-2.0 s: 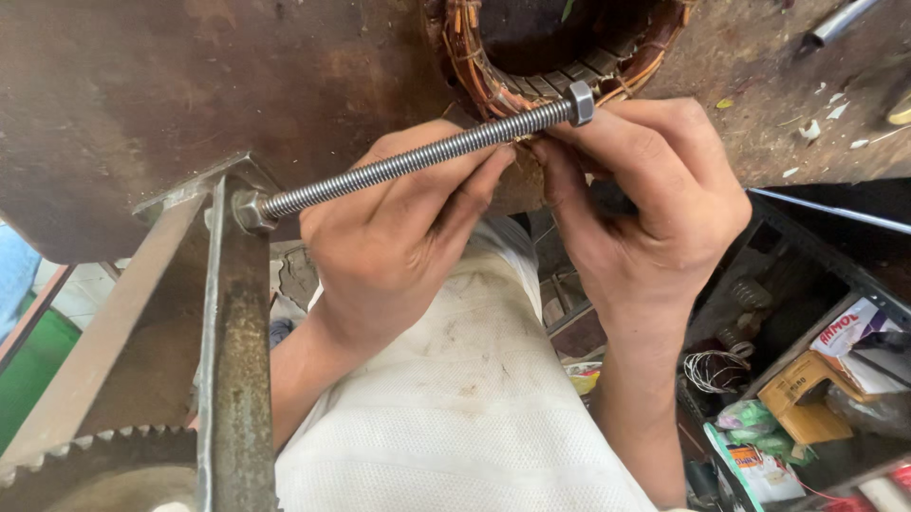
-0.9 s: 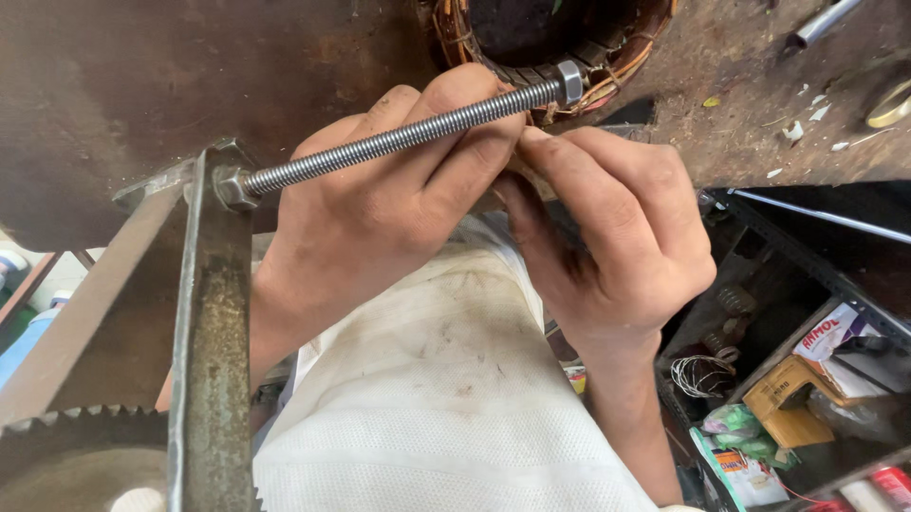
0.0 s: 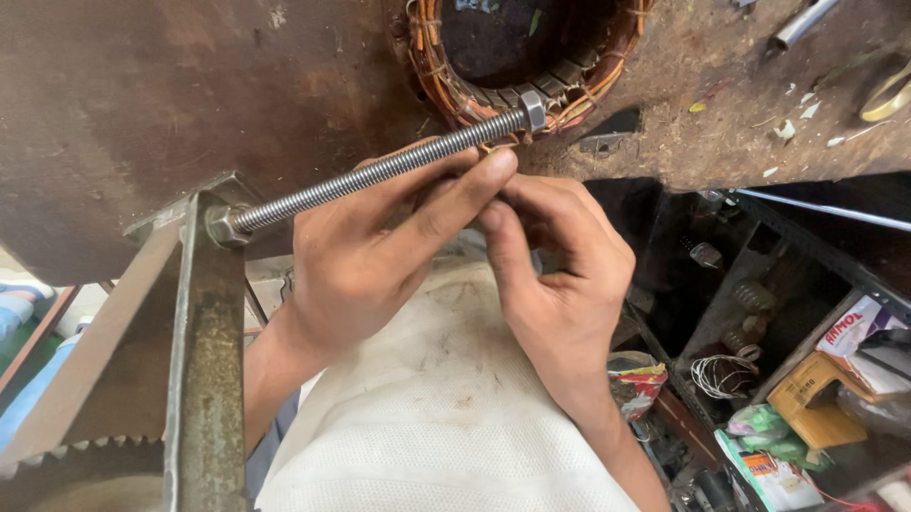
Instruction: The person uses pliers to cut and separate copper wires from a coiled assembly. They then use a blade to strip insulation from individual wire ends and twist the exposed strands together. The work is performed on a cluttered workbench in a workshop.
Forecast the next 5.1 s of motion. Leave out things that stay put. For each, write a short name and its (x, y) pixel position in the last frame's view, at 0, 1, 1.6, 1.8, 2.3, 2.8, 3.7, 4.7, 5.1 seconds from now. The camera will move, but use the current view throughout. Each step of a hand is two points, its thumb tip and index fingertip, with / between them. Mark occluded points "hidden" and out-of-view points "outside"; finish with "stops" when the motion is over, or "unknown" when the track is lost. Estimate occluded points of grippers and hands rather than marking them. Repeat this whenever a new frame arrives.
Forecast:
left hand: (474, 216)/(494, 176) (468, 157)/(461, 122) (476, 161)/(455, 117) (464, 151)/(451, 113) (466, 153)/(453, 107) (471, 138)/(461, 99) (478, 177)/(476, 135) (488, 158)/(491, 123) (490, 165)/(491, 126)
right hand: (487, 209)/(500, 184) (519, 154)/(520, 147) (522, 141)/(537, 139) (539, 145)/(553, 124) (485, 131)/(470, 119) (504, 147)/(507, 144) (525, 170)/(510, 156) (539, 189)/(535, 161) (502, 139)/(519, 113)

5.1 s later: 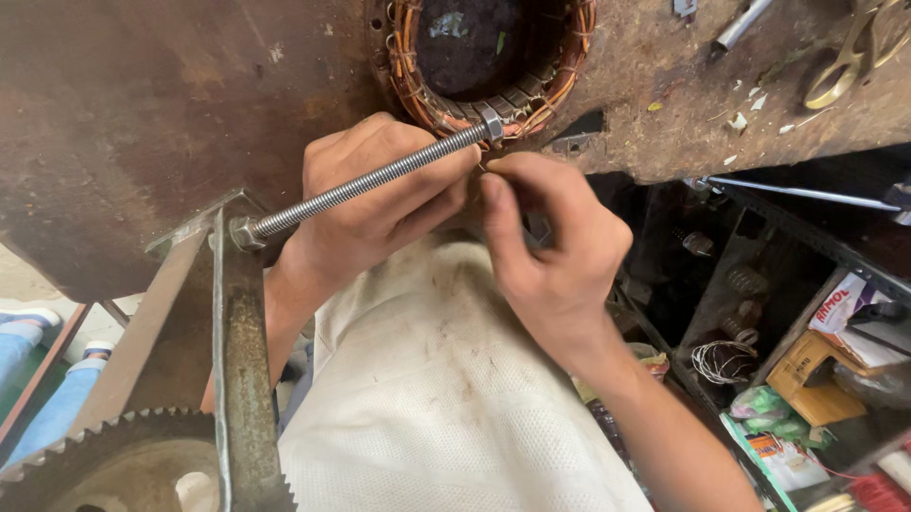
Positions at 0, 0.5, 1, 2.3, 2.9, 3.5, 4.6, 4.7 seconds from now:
large brass-handled scissors: (860, 43) (860, 43) (860, 43) (860, 43) (860, 43) outside (557, 185) (555, 188)
left hand: (476, 182)/(475, 149) (478, 182)/(483, 144) (468, 184)/(481, 163) (460, 229)/(438, 199) (484, 238)/(455, 218) (458, 206)/(448, 201) (478, 198)/(458, 196) (476, 199)/(456, 198)
right hand: (486, 159)/(500, 135) (500, 175)/(518, 144) (500, 205)/(516, 180) (544, 195)/(553, 168) (779, 75)/(825, 33) outside (566, 208)/(563, 178) (566, 212)/(563, 180)

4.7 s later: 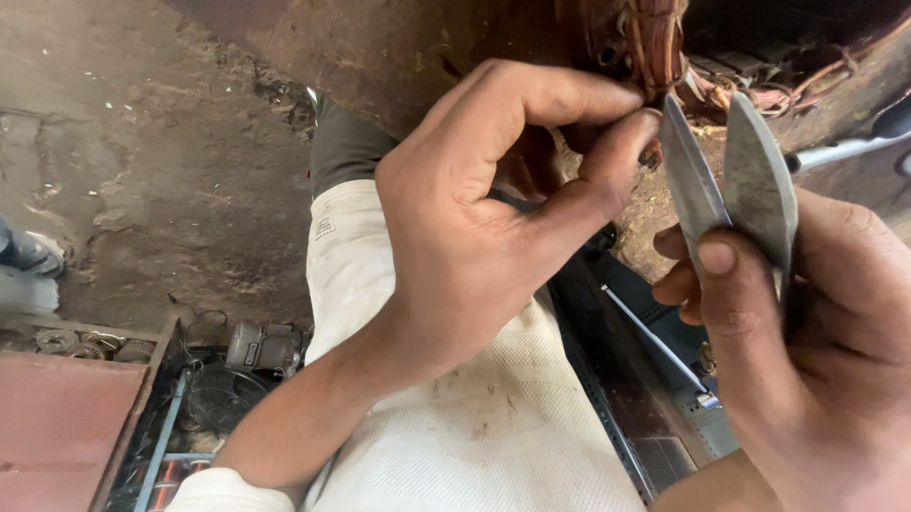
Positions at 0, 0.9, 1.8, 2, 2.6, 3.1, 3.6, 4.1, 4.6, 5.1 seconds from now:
copper-wound motor stator: (754, 36) (754, 36) (831, 161) (797, 178) (763, 160) (761, 144) (759, 143) (758, 153) (763, 156) (774, 149)
large brass-handled scissors: (737, 202) (751, 196) (709, 270) (730, 278) (758, 246) (743, 216) (734, 217) (745, 228) (750, 219) (769, 210)
left hand: (636, 141)/(613, 118) (619, 123)/(609, 91) (806, 182)/(853, 136) (776, 212)/(803, 178) (728, 208)/(755, 177) (730, 194)/(765, 158) (728, 191)/(766, 158) (720, 193)/(765, 157) (731, 190)/(780, 148) (726, 189)/(783, 149)
right hand: (719, 241)/(728, 197) (740, 236)/(750, 207) (664, 268)/(659, 236) (687, 278)/(666, 261) (712, 249)/(688, 232) (705, 220)/(679, 212) (693, 221)/(678, 215) (701, 219)/(678, 205) (702, 229)/(668, 213) (715, 223)/(670, 203)

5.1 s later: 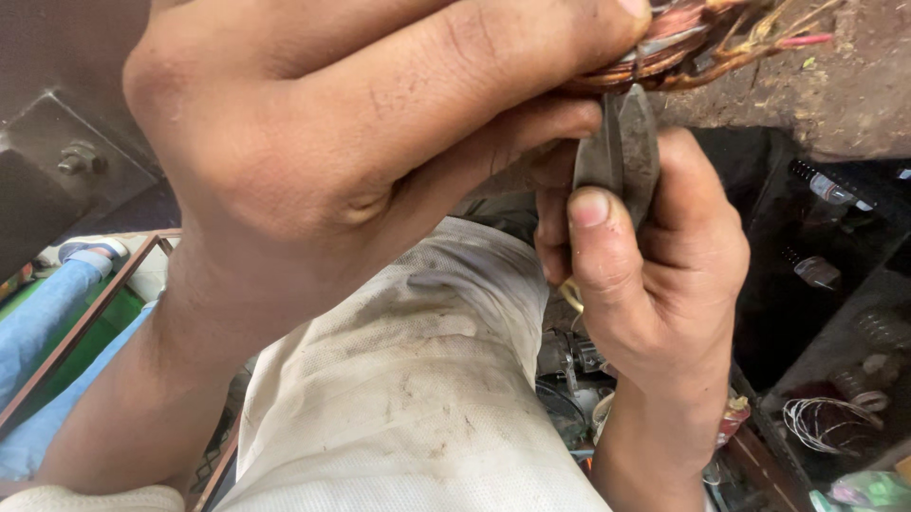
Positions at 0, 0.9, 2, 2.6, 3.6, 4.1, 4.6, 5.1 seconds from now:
copper-wound motor stator: (683, 34) (689, 51) (532, 173) (403, 140) (385, 100) stops
large brass-handled scissors: (618, 159) (617, 159) hidden outside stops
left hand: (505, 182)/(534, 111) (509, 180)/(538, 104) (412, 213)/(430, 191) (337, 192)/(320, 168) (410, 165)/(413, 145) (388, 161)/(387, 161) (378, 158)/(391, 151) (393, 168)/(406, 133)
right hand: (587, 195)/(574, 179) (575, 182)/(579, 164) outside (716, 115)/(786, 72) (478, 122)/(484, 82) (465, 124)/(463, 93) (464, 127)/(451, 109) (482, 124)/(491, 114)

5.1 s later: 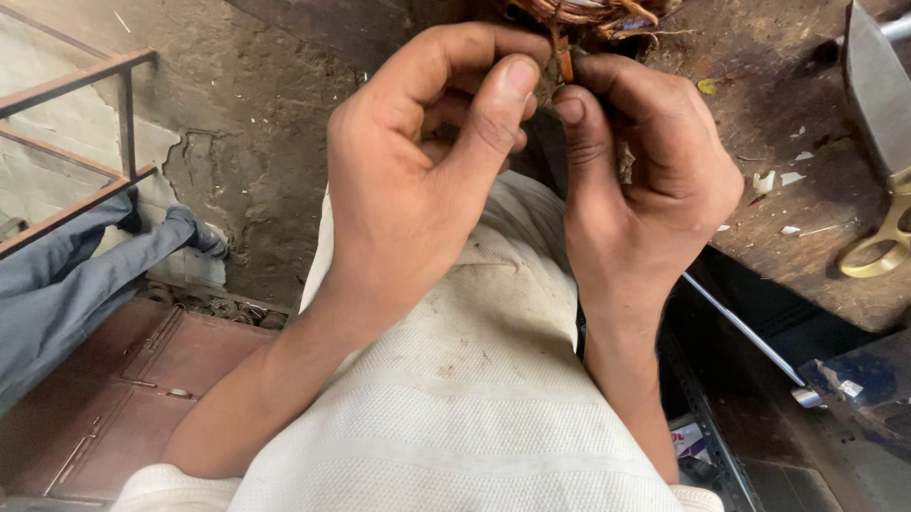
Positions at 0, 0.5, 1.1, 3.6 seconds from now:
copper-wound motor stator: (591, 11) (591, 11) (591, 11) (619, 37)
left hand: (524, 80)/(529, 57) (566, 65)/(544, 63) (544, 125)/(547, 133) (531, 55)/(559, 62)
right hand: (567, 90)/(588, 85) (590, 89)/(610, 73) (574, 90)/(604, 77) unknown

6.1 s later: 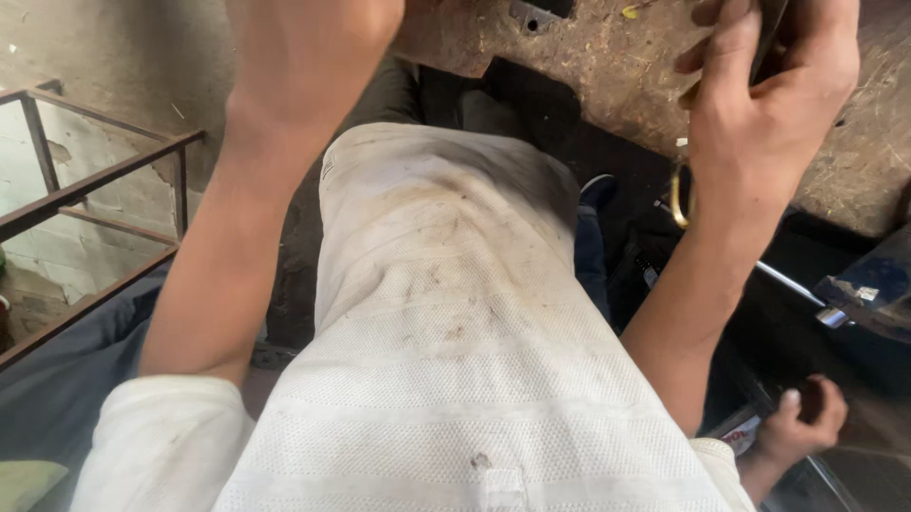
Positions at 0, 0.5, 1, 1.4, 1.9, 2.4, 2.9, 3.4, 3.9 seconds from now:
large brass-handled scissors: (762, 50) (789, 61) (817, 73) (817, 73) (817, 73) hidden hidden hidden hidden
razor blade: hidden hidden hidden hidden outside outside outside (548, 37) hidden

